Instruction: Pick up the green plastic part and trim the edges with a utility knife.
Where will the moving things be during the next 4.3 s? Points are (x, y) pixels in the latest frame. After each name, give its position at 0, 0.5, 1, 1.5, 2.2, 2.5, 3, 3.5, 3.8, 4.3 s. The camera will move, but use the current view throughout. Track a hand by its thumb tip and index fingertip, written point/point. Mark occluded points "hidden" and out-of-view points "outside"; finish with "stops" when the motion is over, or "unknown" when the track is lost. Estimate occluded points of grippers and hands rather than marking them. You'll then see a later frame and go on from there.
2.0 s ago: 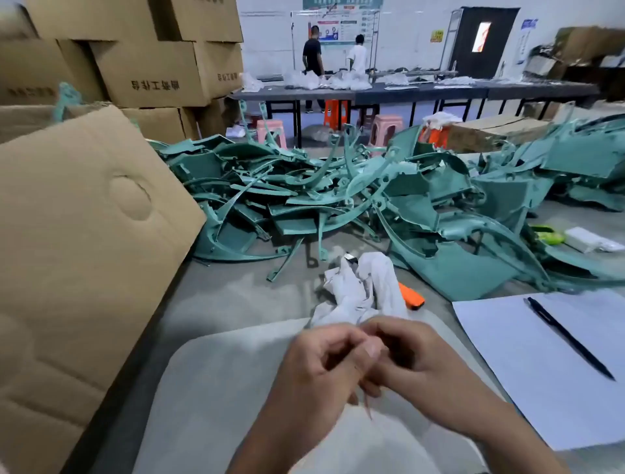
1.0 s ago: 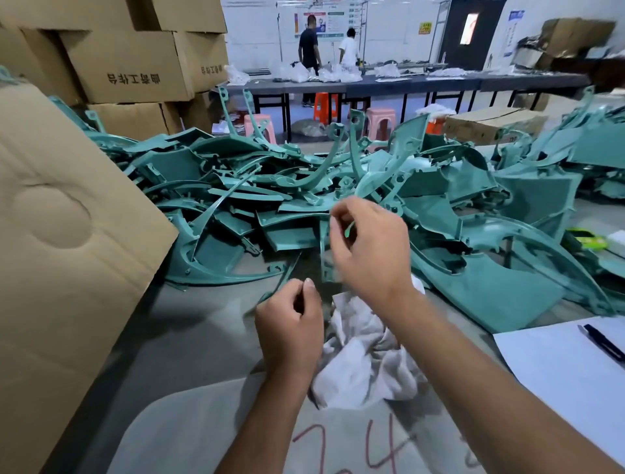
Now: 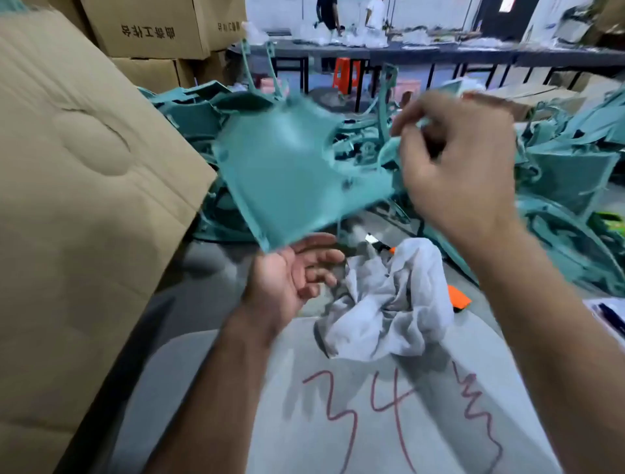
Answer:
green plastic part with a long curved arm: (288, 176) (325, 280) (283, 228) (286, 231) (309, 241) (302, 240) (302, 236) (308, 242) (308, 237) (296, 233)
white cloth rag: (389, 301) (389, 301) (362, 367) (364, 411) (366, 398) stops
orange utility knife: (451, 293) (451, 293) (451, 293) (451, 293) (451, 293) (425, 280) (410, 233) (364, 258) (379, 248) (362, 268)
left hand: (295, 229)/(332, 246) (303, 273)/(309, 247) (256, 225)/(265, 218) (257, 226)/(266, 221) (292, 244)/(284, 230) (287, 247)/(277, 227) (281, 240)/(273, 227) (292, 244)/(285, 234) (289, 242)/(286, 234) (283, 243)/(278, 238)
right hand: (414, 125)/(391, 136) (383, 244)/(396, 233) (344, 282)/(348, 301) (322, 299)/(367, 316) (351, 298)/(372, 310) (369, 259)/(383, 258) (413, 229)/(410, 231) (364, 251)/(366, 262) (378, 239)/(380, 253) (365, 254)/(365, 275)

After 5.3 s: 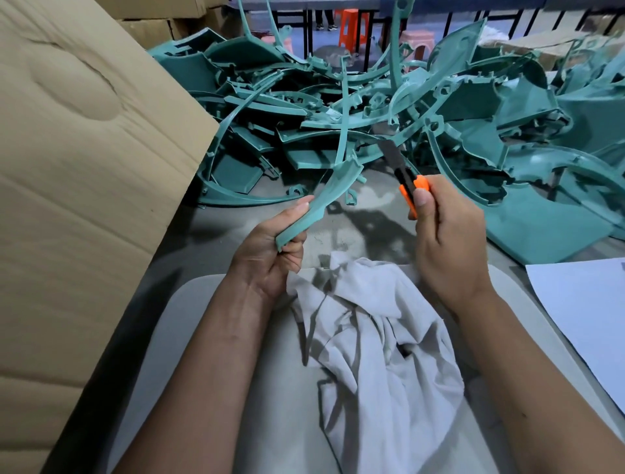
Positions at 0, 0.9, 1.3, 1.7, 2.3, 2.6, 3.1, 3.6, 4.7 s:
green plastic part with a long curved arm: (327, 198) (336, 221) (311, 204) (324, 204) (341, 206) (341, 203) (332, 203) (332, 198) (323, 186)
orange utility knife: (416, 192) (424, 202) (443, 199) (383, 221) (403, 209) (409, 203) (402, 209) (404, 207) (360, 235)
left hand: (304, 207)/(317, 208) (316, 218)/(320, 203) (290, 202)/(284, 180) (297, 203)/(296, 188) (312, 228)/(333, 206) (312, 226)/(332, 205) (304, 225)/(322, 202) (306, 224)/(324, 202) (302, 221)/(317, 198)
right hand: (424, 186)/(414, 208) (379, 201)/(388, 220) (400, 199)/(404, 197) (361, 219)/(373, 227) (386, 201)/(400, 230) (393, 196)/(408, 225) (384, 201)/(400, 230) (386, 197)/(402, 229) (343, 227)/(358, 249)

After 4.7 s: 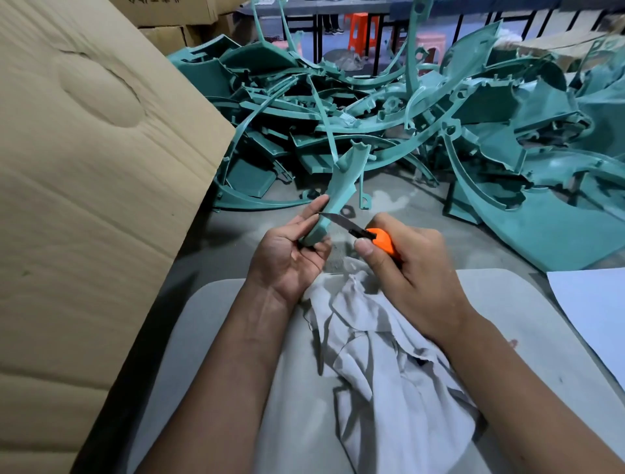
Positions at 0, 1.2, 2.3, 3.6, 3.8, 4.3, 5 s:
green plastic part with a long curved arm: (338, 191) (340, 206) (331, 185) (318, 199) (315, 201) (305, 200) (290, 196)
orange utility knife: (379, 240) (416, 220) (482, 202) (362, 248) (399, 224) (368, 239) (513, 197)
left hand: (317, 226)/(332, 203) (318, 230)/(337, 209) (324, 194)/(310, 178) (315, 200)/(318, 197) (314, 204)/(312, 199) (304, 200)/(302, 194) (278, 199)/(286, 187)
right hand: (360, 232)/(375, 255) (395, 212)/(408, 244) (465, 171)/(451, 197) (346, 245)/(366, 257) (381, 218)/(400, 241) (349, 238)/(368, 251) (507, 178)/(504, 221)

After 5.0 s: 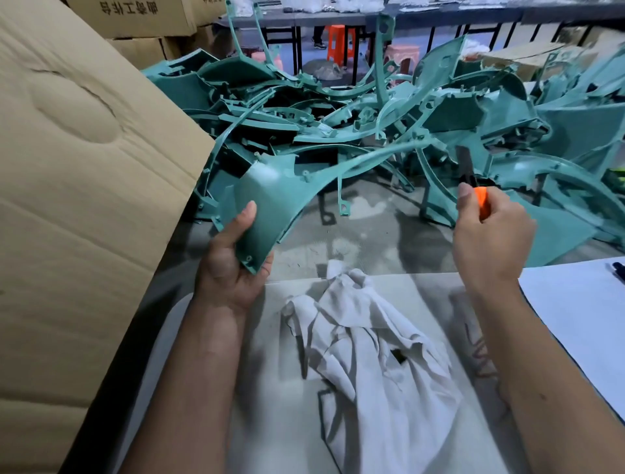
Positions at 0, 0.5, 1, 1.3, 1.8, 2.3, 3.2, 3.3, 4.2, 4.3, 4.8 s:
green plastic part with a long curved arm: (269, 205) (282, 205) (292, 206) (284, 198) (287, 238) (302, 259) (292, 249) (292, 248) (321, 251) (303, 238) (312, 202)
orange utility knife: (478, 199) (335, 254) (432, 204) (484, 199) (379, 236) (401, 244) (424, 231) (413, 238) (418, 240) (436, 213) (429, 200)
left hand: (257, 209)/(264, 196) (278, 207)/(278, 200) (281, 209)/(283, 192) (282, 215)/(270, 182) (286, 244)/(284, 241) (292, 242)/(283, 254) (277, 243)/(279, 249) (276, 245)/(278, 250) (288, 245)/(302, 252) (276, 249)/(275, 236) (299, 216)/(298, 197)
right hand: (473, 182)/(472, 222) (320, 253)/(339, 264) (416, 193)/(422, 226) (479, 182)/(473, 222) (365, 232)/(379, 251) (392, 241)/(406, 256) (420, 228)/(421, 220) (411, 234)/(411, 227) (425, 244)/(413, 227) (429, 209)/(430, 201) (421, 194)/(422, 188)

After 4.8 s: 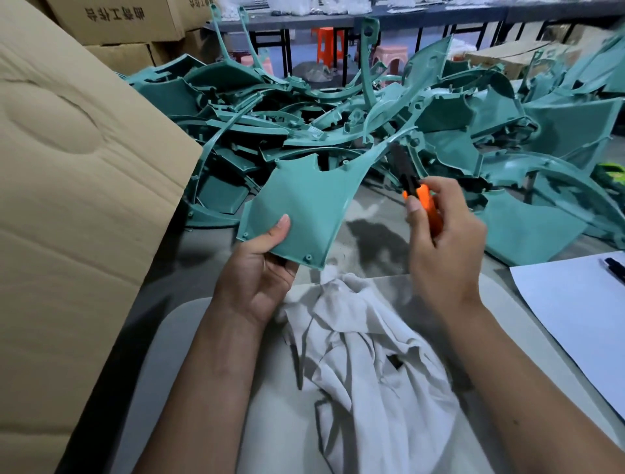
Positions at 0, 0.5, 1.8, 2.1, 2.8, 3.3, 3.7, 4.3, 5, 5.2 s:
green plastic part with a long curved arm: (305, 207) (298, 215) (287, 217) (290, 213) (257, 191) (338, 184) (290, 186) (295, 175) (295, 177) (302, 185)
orange utility knife: (422, 202) (467, 189) (439, 193) (386, 208) (337, 252) (412, 220) (391, 224) (350, 256) (357, 241) (414, 214)
left hand: (291, 222)/(290, 202) (274, 228)/(284, 204) (264, 226)/(276, 198) (270, 226)/(274, 200) (245, 210)/(246, 185) (300, 222)/(301, 195) (267, 202)/(270, 190) (278, 196)/(288, 185) (272, 201)/(282, 187) (275, 204)/(289, 183)
right hand: (414, 197)/(415, 191) (464, 190)/(466, 181) (437, 197)/(435, 184) (386, 212)/(380, 189) (338, 250)/(321, 241) (367, 223)/(381, 228) (366, 219)/(388, 244) (334, 251)/(352, 271) (344, 232)/(364, 252) (397, 202)/(414, 237)

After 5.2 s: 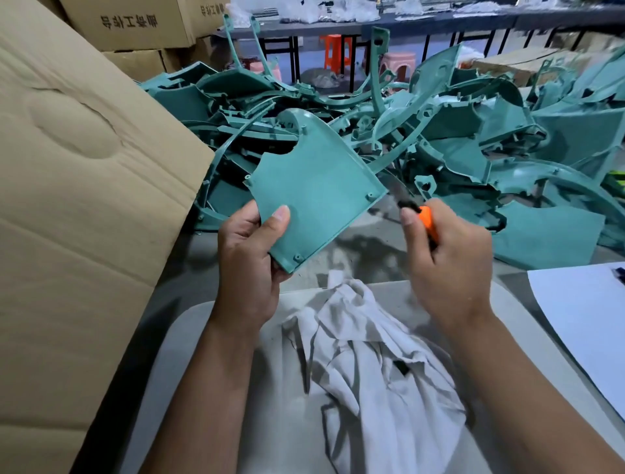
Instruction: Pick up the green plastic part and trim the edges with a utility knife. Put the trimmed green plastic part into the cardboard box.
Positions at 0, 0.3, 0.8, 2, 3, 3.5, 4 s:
green plastic part with a long curved arm: (312, 191) (321, 189) (346, 221) (297, 190) (356, 200) outside hidden
orange utility knife: (423, 220) (440, 209) (413, 257) (410, 266) (493, 300) hidden hidden
left hand: (286, 209)/(299, 189) (295, 217)/(304, 191) (322, 253)/(327, 244) (279, 224)/(285, 229) (318, 206)/(346, 198) outside unknown
right hand: (406, 208)/(422, 243) (433, 195)/(429, 237) (409, 226)/(405, 206) (403, 238)/(393, 223) (402, 202)/(391, 231) outside/(318, 50) unknown

